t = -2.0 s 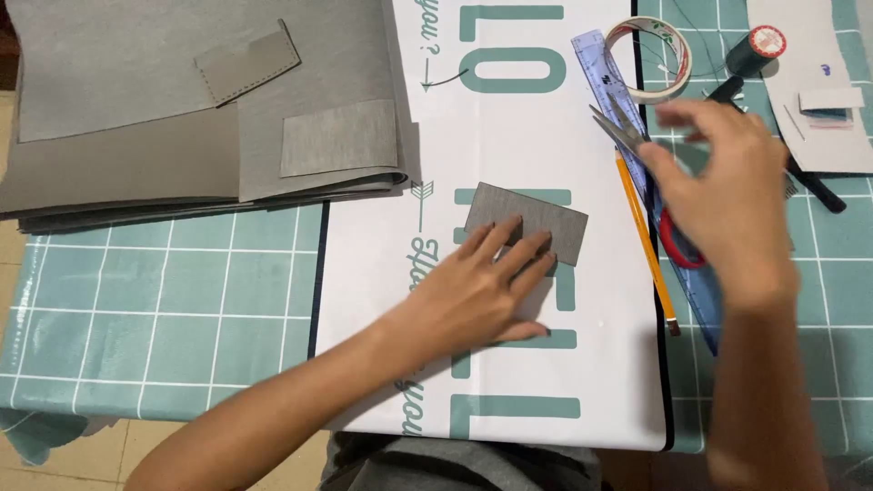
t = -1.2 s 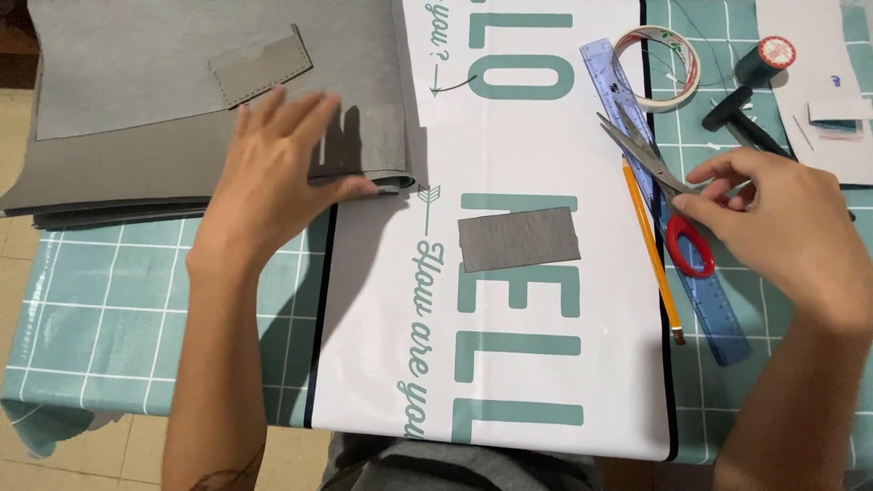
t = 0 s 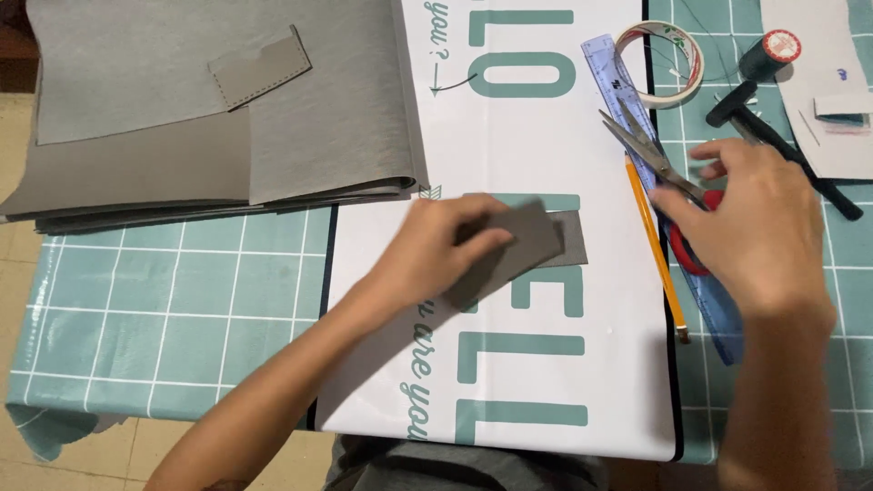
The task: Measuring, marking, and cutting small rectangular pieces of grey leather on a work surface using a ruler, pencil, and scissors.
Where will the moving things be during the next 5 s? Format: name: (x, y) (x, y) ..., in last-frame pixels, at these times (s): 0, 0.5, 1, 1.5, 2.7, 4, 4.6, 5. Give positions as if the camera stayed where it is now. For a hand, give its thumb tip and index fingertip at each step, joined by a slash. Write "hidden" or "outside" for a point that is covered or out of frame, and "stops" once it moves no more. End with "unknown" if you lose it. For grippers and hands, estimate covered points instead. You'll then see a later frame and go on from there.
textured grey leather rectangle: (557, 239) (567, 244) (553, 222) (554, 188) (510, 155) stops
smooth grey leather rectangle: (505, 251) (521, 251) (508, 220) (517, 180) (510, 139) (486, 207) (498, 240) (504, 291)
red-handled scissors: (668, 175) (743, 191) (733, 196) (740, 198) stops
transparent blue ruler: (664, 202) (664, 202) (664, 202) (717, 132) (719, 129) (575, 251) (688, 249) (598, 301)
left hand: (507, 235)/(509, 228) (518, 278)/(522, 207) (496, 237)/(488, 216) (507, 184)/(518, 150) (517, 137)/(512, 127) (483, 209)/(466, 210) (501, 225)/(506, 198) (488, 296)/(484, 237)
right hand: (653, 190)/(694, 157) (723, 196)/(730, 173) (685, 208)/(720, 191) (765, 193)/(759, 197) (709, 219)/(701, 213) (620, 321)/(651, 259) (714, 330)/(727, 247) (627, 369)/(639, 305)

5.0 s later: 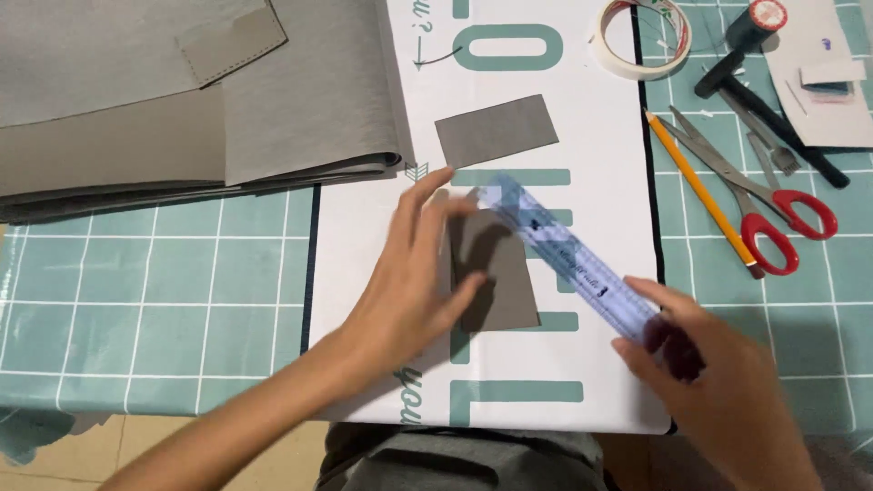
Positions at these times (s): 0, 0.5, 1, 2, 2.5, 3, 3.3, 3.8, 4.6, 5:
smooth grey leather rectangle: (495, 266) (494, 266) (487, 264) (485, 246) (488, 233) stops
transparent blue ruler: (589, 277) (569, 296) (551, 308) (550, 307) (555, 313) (555, 321) (554, 320) (553, 309) stops
left hand: (479, 272)/(473, 209) (520, 343)/(514, 308) (482, 319)/(484, 298) (519, 292)/(504, 249) (524, 284)/(506, 244) stops
right hand: (621, 343)/(630, 280) (595, 353)/(609, 303) (572, 375)/(589, 311) (578, 369)/(572, 334) (581, 381)/(585, 344) (583, 403)/(585, 366) (586, 399)/(585, 365) (579, 375)/(581, 351) (571, 387)/(576, 351) (573, 378)/(579, 351)

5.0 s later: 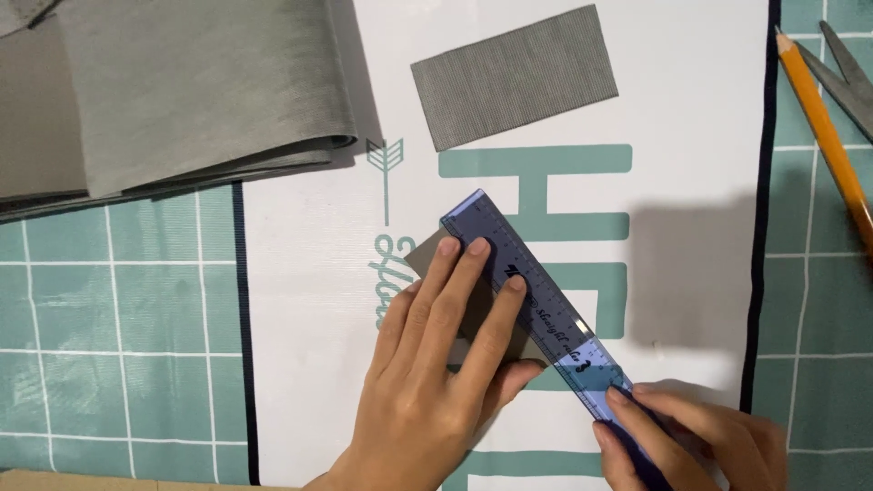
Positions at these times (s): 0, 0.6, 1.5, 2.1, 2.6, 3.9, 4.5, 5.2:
smooth grey leather rectangle: (494, 284) (494, 285) (499, 288) (494, 283) (492, 289) (497, 284) (493, 295) (498, 307)
transparent blue ruler: (581, 359) (580, 359) (658, 310) (668, 293) (668, 293) (672, 290) (639, 327) (588, 355)
left hand: (546, 365)/(519, 284) (548, 365)/(518, 285) (516, 361)/(472, 302) (445, 377)/(427, 332) (391, 368)/(375, 341) (571, 446)/(545, 354) (557, 453)/(521, 362) (497, 374)/(485, 337)
right hand: (601, 424)/(614, 397) (602, 426)/(614, 388) (681, 402)/(751, 364) (555, 396)/(585, 342) (674, 397)/(771, 321) (712, 393)/(755, 372) (683, 428)/(696, 385) (625, 440)/(648, 374)

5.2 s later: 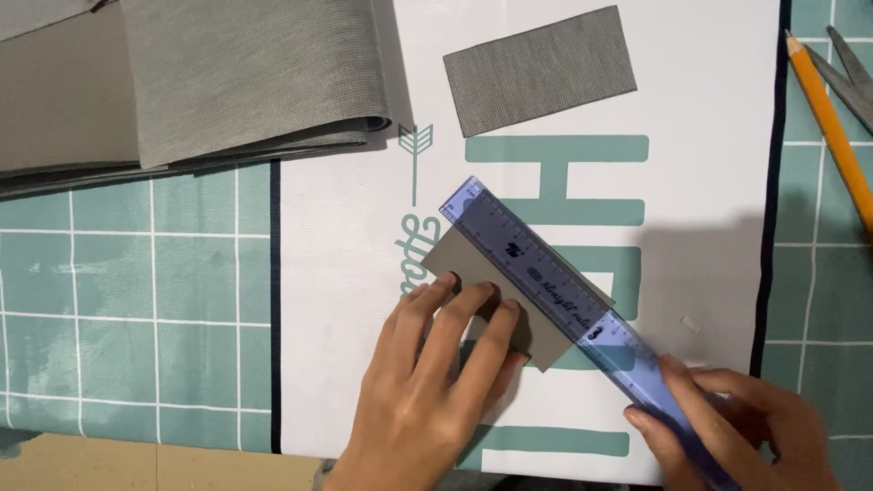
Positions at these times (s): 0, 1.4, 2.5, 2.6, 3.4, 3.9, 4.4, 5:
left hand: (516, 343)/(506, 308) (545, 342)/(518, 262) (554, 336)/(519, 263) (555, 337)/(519, 262) (554, 336)/(530, 260) (553, 333)/(530, 261) (555, 332)/(531, 263) (551, 333)/(543, 264)
right hand: (633, 425)/(658, 361) (676, 417)/(685, 369) (670, 412)/(682, 370) (670, 411)/(682, 370) (669, 410)/(681, 370) (669, 410)/(681, 369) (666, 412)/(681, 371) (668, 411)/(674, 370)

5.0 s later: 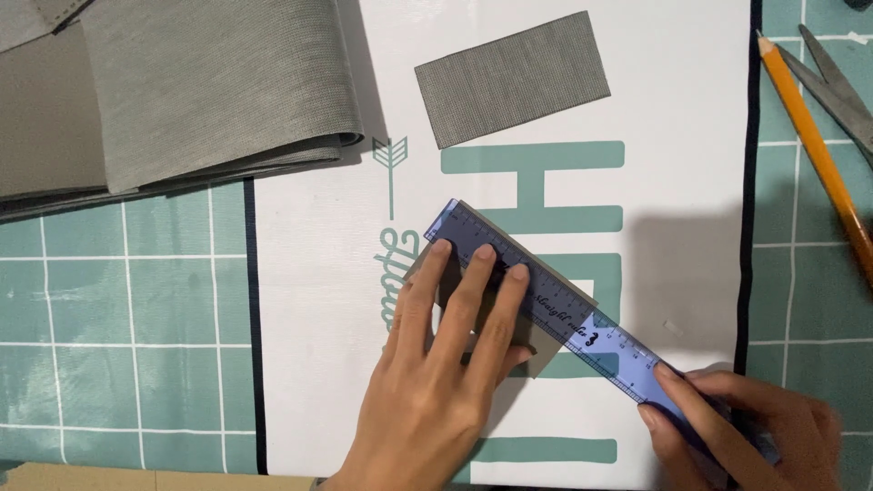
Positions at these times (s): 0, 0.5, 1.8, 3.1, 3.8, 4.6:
transparent blue ruler: (591, 336) (589, 337) (605, 350) (604, 344) stops
yellow pencil: (818, 157) (818, 157) (818, 157) (746, 282) (753, 284) (747, 272)
left hand: (531, 340)/(519, 272) (527, 334)/(524, 274) (554, 351)/(522, 275) (569, 319)/(520, 275) (579, 319)/(523, 276) (589, 333)/(525, 277)
right hand: (655, 411)/(659, 369) (655, 417)/(666, 369) (797, 181)/(847, 138) (619, 265)/(665, 282) (610, 249)/(689, 303) (608, 242)/(649, 267)

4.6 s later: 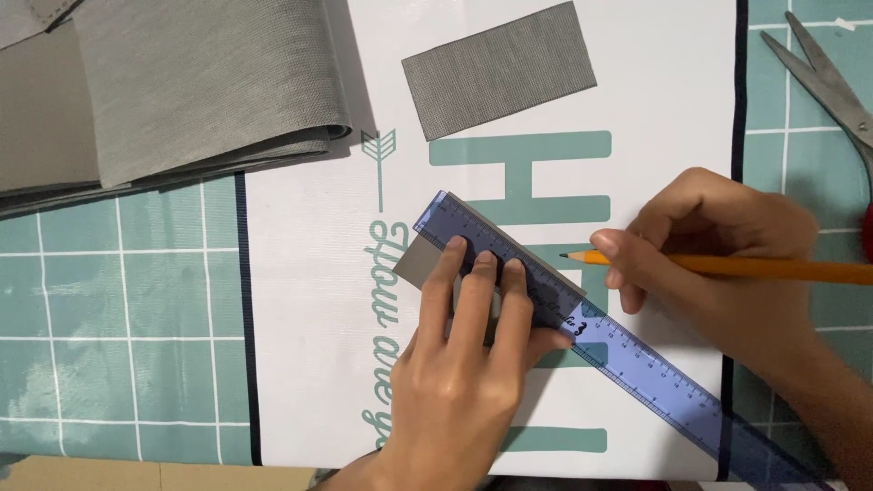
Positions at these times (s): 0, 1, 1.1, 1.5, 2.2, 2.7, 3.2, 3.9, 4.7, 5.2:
smooth grey leather rectangle: (488, 280) (489, 281) (489, 280) (489, 280) (491, 280) (492, 281) (493, 281) (491, 296) (501, 302) (504, 325)
yellow pencil: (730, 266) (737, 280) (737, 280) (735, 281) (738, 285) (740, 286) (743, 286) (740, 433) (736, 482) (716, 457)
left hand: (571, 327)/(512, 272) (575, 333)/(513, 275) (575, 331)/(513, 274) (571, 331)/(513, 274) (574, 328)/(514, 277) (573, 328)/(514, 273) (577, 329)/(514, 275) (546, 341)/(508, 270) (567, 431)/(560, 389) (544, 413)/(526, 361)
right hand: (594, 237)/(634, 262) (602, 243)/(682, 297) (603, 245)/(679, 299) (603, 245)/(677, 300) (606, 246)/(683, 300) (606, 244)/(680, 300) (605, 247)/(688, 298) (650, 409)/(652, 351) (641, 430)/(693, 469) (642, 416)/(692, 416)

